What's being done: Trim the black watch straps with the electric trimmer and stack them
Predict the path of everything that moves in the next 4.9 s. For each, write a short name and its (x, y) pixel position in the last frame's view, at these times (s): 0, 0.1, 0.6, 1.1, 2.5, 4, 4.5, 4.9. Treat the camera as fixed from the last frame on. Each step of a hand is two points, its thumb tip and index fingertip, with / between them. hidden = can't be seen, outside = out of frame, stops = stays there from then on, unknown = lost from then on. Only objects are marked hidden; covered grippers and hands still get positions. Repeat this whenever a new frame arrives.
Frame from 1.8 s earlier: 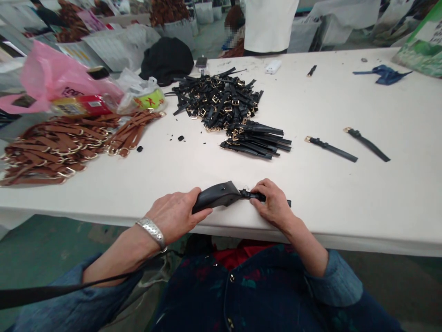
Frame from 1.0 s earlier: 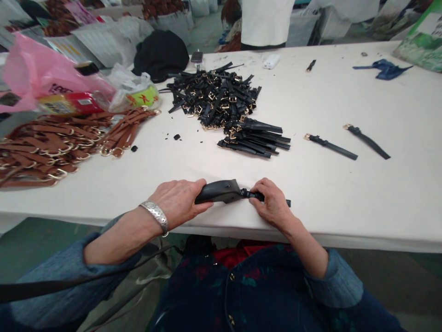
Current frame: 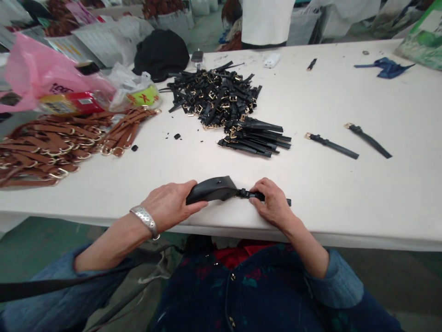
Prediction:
black electric trimmer: (212, 189) (214, 192) (208, 182) (224, 192) (233, 188) (233, 185) (230, 186) (236, 184)
left hand: (206, 201)/(194, 196) (207, 203)/(195, 197) (200, 197)/(188, 192) (214, 206)/(202, 195) (224, 200)/(213, 189) (223, 192)/(216, 182) (218, 193)/(213, 183) (225, 189)/(220, 181)
right hand: (254, 199)/(250, 195) (254, 199)/(250, 195) (253, 198)/(245, 193) (253, 199)/(245, 192) (260, 201)/(254, 173) (256, 202)/(254, 192) (257, 202)/(255, 198) (258, 202)/(254, 197)

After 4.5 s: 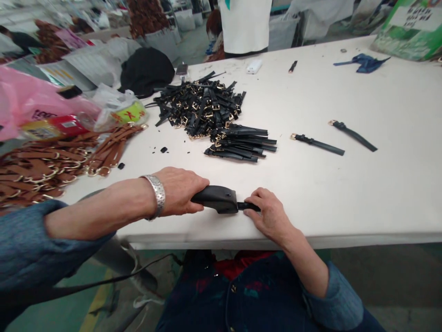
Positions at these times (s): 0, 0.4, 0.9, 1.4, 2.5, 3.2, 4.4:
black electric trimmer: (216, 197) (222, 194) (223, 196) (192, 203) (195, 211) (207, 211) (191, 221)
black watch strap with gold buckle: (253, 207) (254, 206) (253, 205) (244, 208) (241, 201) (243, 200) (238, 204)
left hand: (202, 207)/(198, 196) (209, 202)/(206, 193) (211, 206)/(206, 196) (185, 214)/(178, 206) (185, 223)/(178, 223) (197, 224)/(191, 220) (181, 237)/(174, 235)
right hand: (247, 211)/(244, 207) (247, 210)/(244, 205) (248, 208)/(244, 204) (248, 209)/(245, 203) (234, 209)/(230, 202) (239, 207)/(230, 200) (244, 212)/(240, 201)

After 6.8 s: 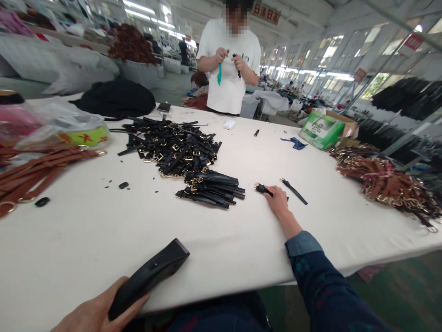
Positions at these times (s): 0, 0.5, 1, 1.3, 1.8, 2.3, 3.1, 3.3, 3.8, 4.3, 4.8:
black electric trimmer: hidden (155, 274) (155, 276) (155, 279) (159, 295) (159, 302) (147, 314) (147, 313) (139, 322) (154, 296) (162, 285)
black watch strap with gold buckle: (268, 191) (301, 192) stops
black watch strap with gold buckle: (274, 193) (300, 194) stops
bundle of black watch straps: (211, 189) (211, 189) (207, 190) (203, 200) (206, 204) (211, 202) stops
black watch strap with gold buckle: hidden hidden hidden hidden hidden (207, 223) (212, 252) (216, 253) (201, 257) (219, 257) (220, 256)
right hand: (266, 193)/(265, 186) (286, 186)/(286, 177) (207, 200)/(210, 173) (210, 211)/(204, 186) (207, 223)/(199, 197) (202, 226)/(206, 224) (207, 261)/(201, 255) (208, 258)/(208, 253) (197, 270)/(184, 262) (210, 265)/(202, 260) (215, 263)/(204, 258)

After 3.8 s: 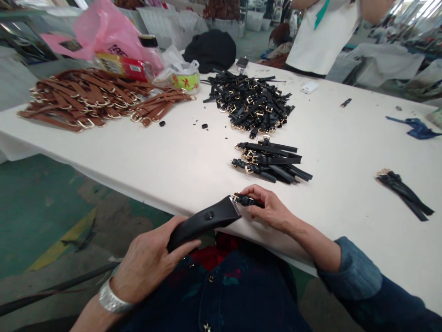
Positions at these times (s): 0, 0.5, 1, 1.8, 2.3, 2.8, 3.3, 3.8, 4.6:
black electric trimmer: (204, 220) (216, 210) (222, 206) (224, 206) (222, 209) (229, 204) (219, 202) (230, 201) (231, 200)
black watch strap with gold buckle: (256, 202) (270, 211) stops
left hand: (196, 242)/(191, 225) (209, 227)/(197, 215) (216, 221)/(201, 212) (215, 221)/(204, 208) (211, 219)/(202, 213) (220, 214)/(209, 207) (207, 213)/(196, 206) (222, 207)/(211, 203) (222, 206)/(211, 202)
right hand: (250, 210)/(241, 198) (259, 213)/(254, 206) (265, 214)/(256, 205) (259, 212)/(257, 213) (259, 202)/(261, 206) (256, 199)/(259, 204) (255, 208)/(253, 205) (259, 206)/(255, 206) (260, 206)/(257, 209)

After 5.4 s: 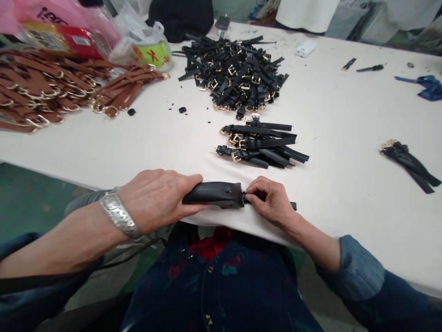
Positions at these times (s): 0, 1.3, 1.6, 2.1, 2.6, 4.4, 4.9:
black electric trimmer: (213, 194) (214, 186) (210, 194) (202, 193) (207, 212) hidden hidden
black watch strap with gold buckle: (264, 199) (261, 201) (263, 203) (261, 203) (263, 211) hidden hidden
left hand: (204, 200)/(191, 195) (205, 202)/(190, 194) (203, 212)/(188, 203) (195, 211)/(179, 204) (197, 229)/(183, 221) unknown
right hand: (250, 196)/(248, 200) (258, 199)/(256, 196) (258, 204)/(257, 202) (259, 207)/(257, 204) (258, 216)/(257, 217) unknown

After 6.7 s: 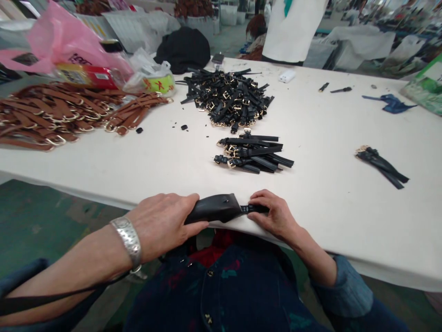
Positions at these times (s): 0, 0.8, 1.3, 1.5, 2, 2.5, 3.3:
black electric trimmer: (213, 207) (224, 211) (211, 196) (208, 203) (207, 212) (209, 207) (208, 207)
black watch strap with gold buckle: (258, 208) (260, 208) (260, 199) (257, 205) stops
left hand: (205, 221)/(191, 213) (218, 224)/(205, 215) (204, 213)/(190, 206) (200, 219)/(187, 213) (200, 229)/(187, 224) (202, 223)/(191, 217) (201, 223)/(192, 217)
right hand: (251, 214)/(247, 208) (255, 212)/(245, 206) (257, 206)/(250, 203) (255, 210)/(248, 206) (253, 214)/(249, 205) (249, 213)/(250, 208) (245, 212)/(243, 204)

